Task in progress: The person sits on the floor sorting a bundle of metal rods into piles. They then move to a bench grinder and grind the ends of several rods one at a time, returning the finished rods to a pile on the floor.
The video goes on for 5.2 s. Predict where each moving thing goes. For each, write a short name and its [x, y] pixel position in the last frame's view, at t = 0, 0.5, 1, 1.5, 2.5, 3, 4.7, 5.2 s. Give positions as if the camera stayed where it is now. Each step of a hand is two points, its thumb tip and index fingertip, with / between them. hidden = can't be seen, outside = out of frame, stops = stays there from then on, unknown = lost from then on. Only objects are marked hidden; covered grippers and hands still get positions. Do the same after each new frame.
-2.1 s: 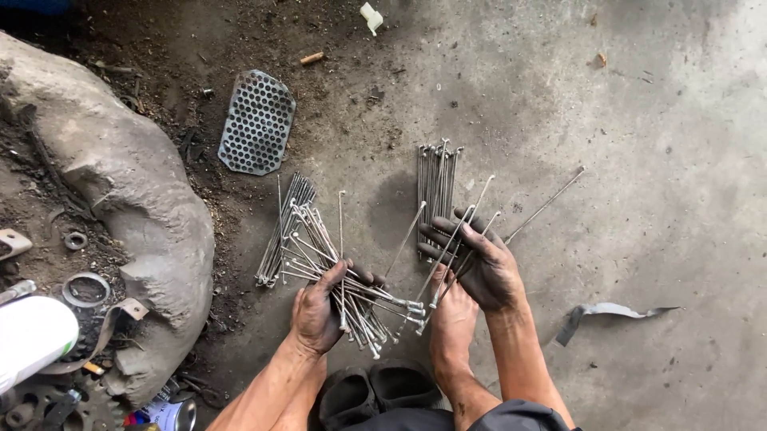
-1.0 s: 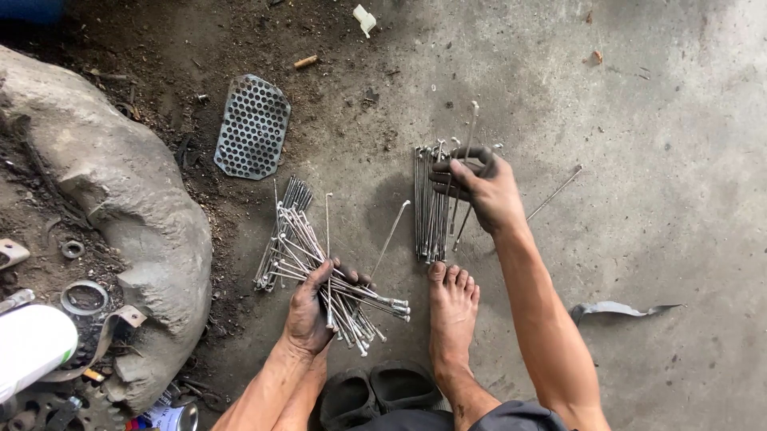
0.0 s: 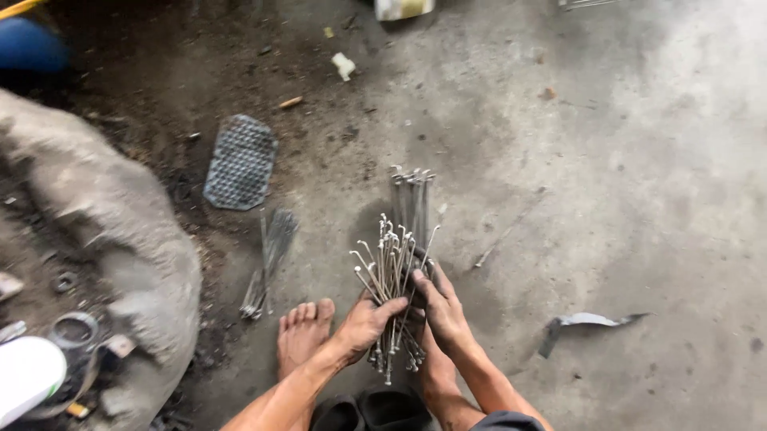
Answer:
large bundle of metal spokes: [392, 291] [545, 315] [535, 283] [546, 280] [540, 248] stops
small bundle of metal spokes: [412, 210] [412, 210] [412, 210] [412, 210] [396, 218] [389, 223] [347, 268] [327, 303]
left hand: [406, 298]/[411, 283] [530, 318]/[548, 300] [526, 300]/[544, 281] [493, 317]/[503, 280] [383, 233]/[380, 215] [381, 238]/[367, 227] [366, 254]/[381, 257] [346, 277]/[361, 254]
right hand: [419, 274]/[413, 255] [530, 317]/[526, 298] [495, 294]/[514, 265] [555, 255]/[566, 264] [456, 273]/[471, 262] [429, 243]/[429, 241] [400, 240]/[401, 251] [371, 257]/[367, 264]

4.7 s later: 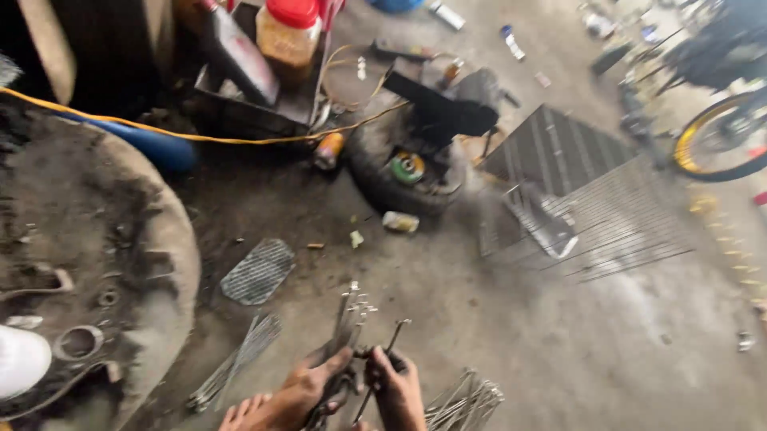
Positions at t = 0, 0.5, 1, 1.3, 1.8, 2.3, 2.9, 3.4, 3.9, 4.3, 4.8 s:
small bundle of metal spokes: [340, 347] [323, 365] [323, 368] [324, 371] [340, 383] [326, 374] [328, 377] [357, 387] [362, 384] [364, 390] [369, 382]
left hand: [351, 347]/[358, 355] [337, 354]/[346, 346] [339, 361]/[342, 377] [336, 363]/[341, 369] [350, 380]/[352, 389] [337, 364]/[347, 368] [341, 369]/[346, 380] [349, 376]/[354, 390] [341, 365]/[353, 385] [346, 372]/[356, 386] [347, 370]/[358, 392]
right hand: [374, 348]/[370, 360] [358, 346]/[351, 353] [356, 354]/[349, 349] [388, 357]/[372, 360] [359, 364]/[355, 366] [402, 360]/[390, 365] [409, 360]/[393, 365] [358, 362]/[359, 377] [378, 361]/[376, 364] [350, 365]/[353, 380] [356, 358]/[356, 364]

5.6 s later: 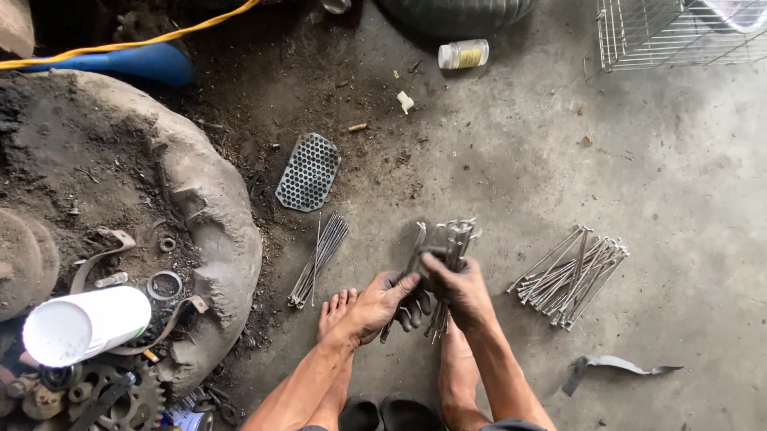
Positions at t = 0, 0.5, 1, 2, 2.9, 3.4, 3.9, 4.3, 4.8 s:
small bundle of metal spokes: [448, 273] [452, 276] [472, 279] [393, 309] [310, 364] [409, 220] [400, 201] [429, 187] [401, 203]
left hand: [418, 271]/[428, 293] [423, 275]/[437, 293] [415, 268]/[430, 281] [409, 285]/[417, 275] [257, 337]/[266, 316] outside [293, 278]/[277, 263] [402, 211]/[400, 213] [323, 161]/[336, 167]
right hand: [422, 252]/[426, 260] [420, 251]/[432, 272] [454, 247]/[453, 245] [367, 302]/[376, 299] [276, 310]/[288, 321] [274, 338]/[262, 334] [429, 177]/[429, 178] [449, 167]/[448, 170] [450, 173]/[462, 173]

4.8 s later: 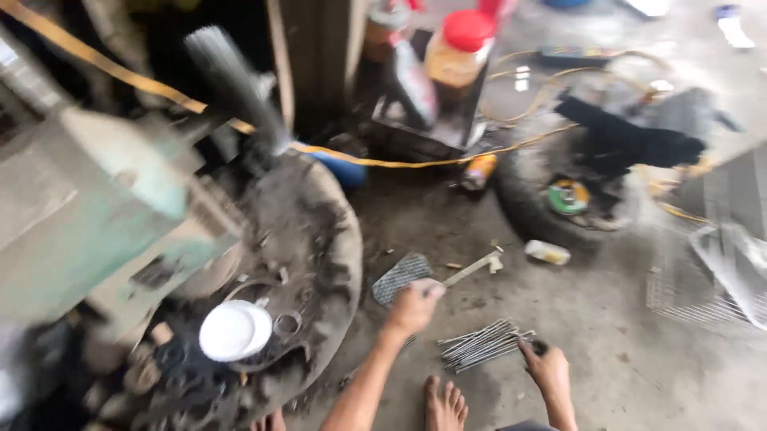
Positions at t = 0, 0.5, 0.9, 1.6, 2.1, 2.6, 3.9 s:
single metal spoke: [463, 273] [367, 178] [312, 161] [273, 152] [303, 134] [278, 148] [311, 156]
left hand: [437, 288]/[442, 295] [335, 202]/[340, 202] [268, 188]/[274, 190] [241, 183]/[251, 185] [255, 163]/[264, 165] [237, 185]/[248, 185] [270, 197]/[285, 201]
right hand: [515, 336]/[521, 340] [402, 146]/[401, 146] [357, 128]/[352, 133] [309, 101]/[303, 109] [341, 102]/[335, 104] [312, 108]/[307, 110] [344, 121]/[344, 120]

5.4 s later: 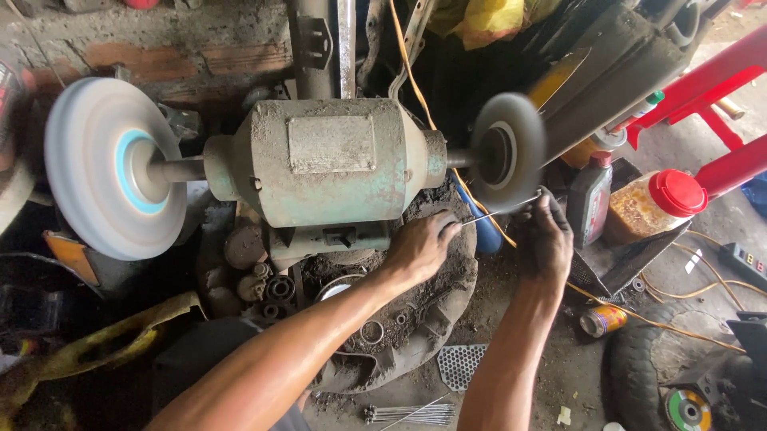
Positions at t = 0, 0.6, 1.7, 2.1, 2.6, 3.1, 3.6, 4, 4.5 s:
single metal spoke: [494, 213] [460, 219] [460, 215] [449, 216] [470, 238] [492, 220] [511, 208] stops
left hand: [453, 227]/[455, 237] [427, 227]/[430, 238] [435, 223]/[437, 225] [414, 231]/[421, 230] [422, 247]/[430, 244] [432, 228]/[436, 225] [450, 204]/[451, 202] [459, 195]/[459, 199] [457, 197]/[464, 199]
right hand: [542, 196]/[536, 188] [454, 212]/[446, 212] [460, 208]/[451, 205] [443, 217]/[432, 213] [529, 230]/[520, 225] [557, 218]/[547, 217] [562, 208]/[554, 213] [573, 208]/[564, 217] [569, 202]/[560, 218]

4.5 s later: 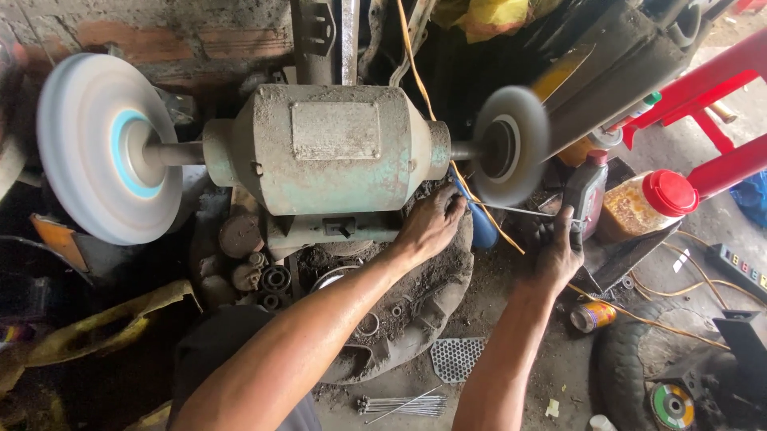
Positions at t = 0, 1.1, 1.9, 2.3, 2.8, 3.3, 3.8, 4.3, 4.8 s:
single metal spoke: [519, 211] [509, 218] [537, 252] [528, 255] [485, 207] [512, 207] [507, 241] [475, 244] [488, 250]
left hand: [460, 199]/[466, 200] [448, 207]/[454, 213] [435, 274]/[440, 250] [452, 261]/[455, 274] [436, 215]/[442, 219] [465, 205]/[467, 207] [491, 230]/[495, 225] [466, 254]/[460, 239] [470, 255]/[470, 248]
right hand: [570, 207]/[560, 222] [561, 213]/[545, 219] [528, 264]/[535, 248] [586, 255]/[573, 241] [533, 201]/[525, 202] [558, 208]/[548, 214] [553, 256]/[544, 266] [494, 256]/[483, 231] [513, 258]/[501, 248]

